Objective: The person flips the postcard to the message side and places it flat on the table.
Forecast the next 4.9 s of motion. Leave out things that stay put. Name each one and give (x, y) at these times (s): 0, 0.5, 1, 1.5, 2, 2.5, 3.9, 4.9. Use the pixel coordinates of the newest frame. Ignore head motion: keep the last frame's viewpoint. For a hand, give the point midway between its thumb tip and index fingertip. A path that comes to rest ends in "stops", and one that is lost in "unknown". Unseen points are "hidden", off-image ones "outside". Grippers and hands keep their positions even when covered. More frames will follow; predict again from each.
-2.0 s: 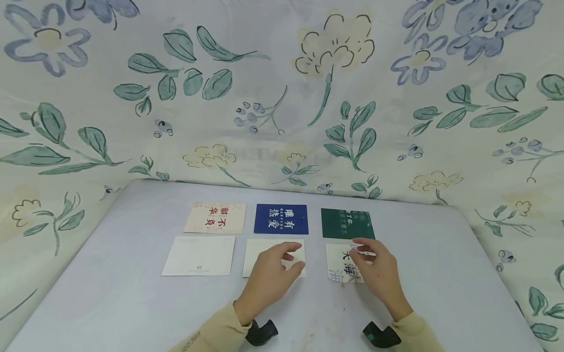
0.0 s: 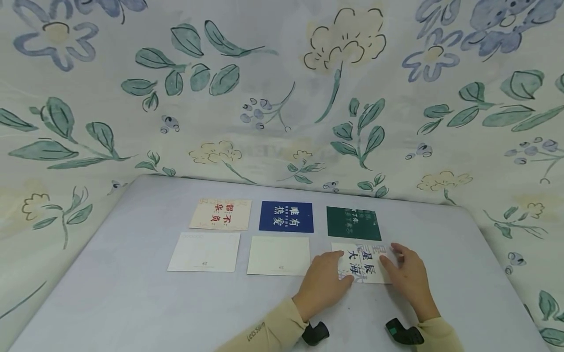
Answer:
white postcard with blue calligraphy: (361, 263) (361, 264) (363, 264) (363, 264) (363, 263) (362, 260) (361, 256) (362, 251)
left hand: (332, 262) (333, 264) (331, 261) (325, 257) (322, 255) (320, 251) (318, 247) (318, 245)

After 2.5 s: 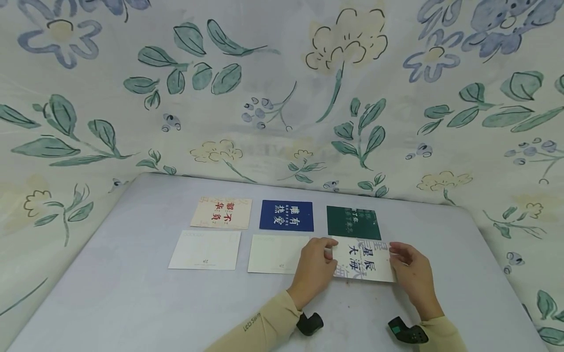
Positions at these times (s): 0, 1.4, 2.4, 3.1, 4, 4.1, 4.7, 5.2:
white postcard with blue calligraphy: (362, 259) (361, 255) (362, 250) (364, 247) stops

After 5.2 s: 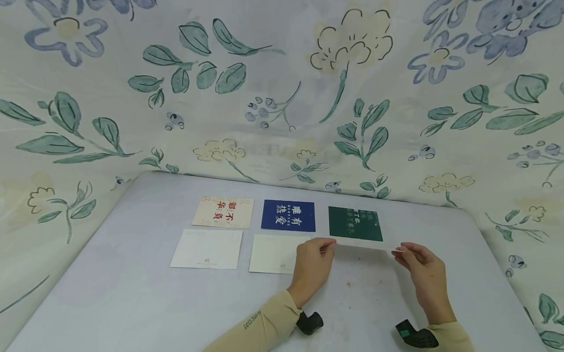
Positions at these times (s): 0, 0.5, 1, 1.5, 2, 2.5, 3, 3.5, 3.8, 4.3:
white postcard with blue calligraphy: (368, 244) (368, 247) (368, 249) (367, 251) (368, 252) (367, 253) (366, 255) (364, 257) stops
left hand: (320, 241) (322, 242) (323, 244) (323, 246) (323, 248) (324, 250) (325, 254) (324, 257) stops
right hand: (384, 244) (383, 244) (384, 245) (384, 247) (383, 248) (383, 250) (382, 252) (380, 254) (378, 254) (375, 255)

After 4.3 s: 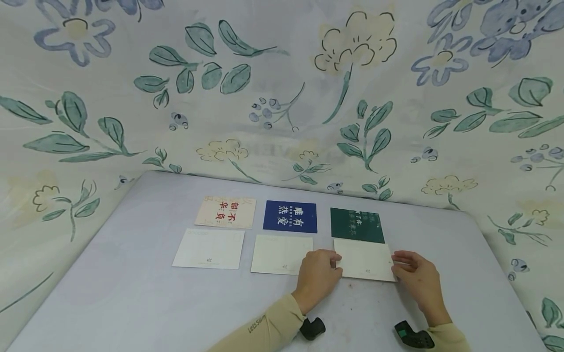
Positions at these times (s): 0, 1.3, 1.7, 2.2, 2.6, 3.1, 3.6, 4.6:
left hand: (325, 261) (326, 265) (325, 264) (324, 256) (318, 246) (301, 237) (276, 223) (226, 201)
right hand: (377, 257) (375, 260) (375, 258) (374, 253) (364, 253) (338, 246) (314, 236) (267, 215)

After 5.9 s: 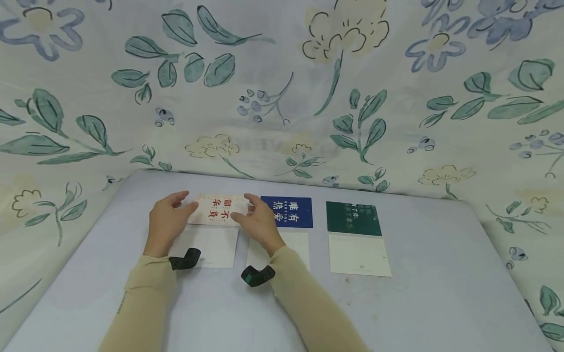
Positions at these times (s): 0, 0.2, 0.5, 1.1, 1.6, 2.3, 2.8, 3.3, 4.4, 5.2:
cream postcard with red calligraphy: (219, 209) (219, 209) (219, 209) (219, 209) (217, 207) (215, 202) (214, 200) (212, 198) stops
left hand: (178, 194) (179, 196) (181, 200) (189, 202) (187, 201) (178, 196) (174, 194) (173, 191) (170, 190) (168, 189)

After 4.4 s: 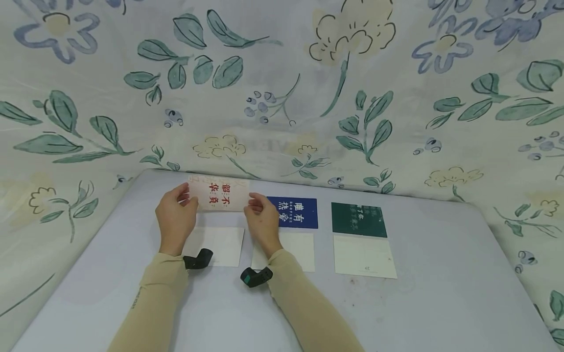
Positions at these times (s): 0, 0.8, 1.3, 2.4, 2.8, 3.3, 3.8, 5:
cream postcard with red calligraphy: (219, 194) (218, 193) (216, 194) (218, 198) (220, 198) (220, 200) (219, 202) (219, 205)
left hand: (178, 189) (176, 188) (170, 188) (173, 191) (175, 193) (177, 196) (176, 201) (178, 206)
right hand: (235, 199) (235, 199) (235, 199) (233, 200) (233, 201) (233, 205) (231, 207) (230, 210)

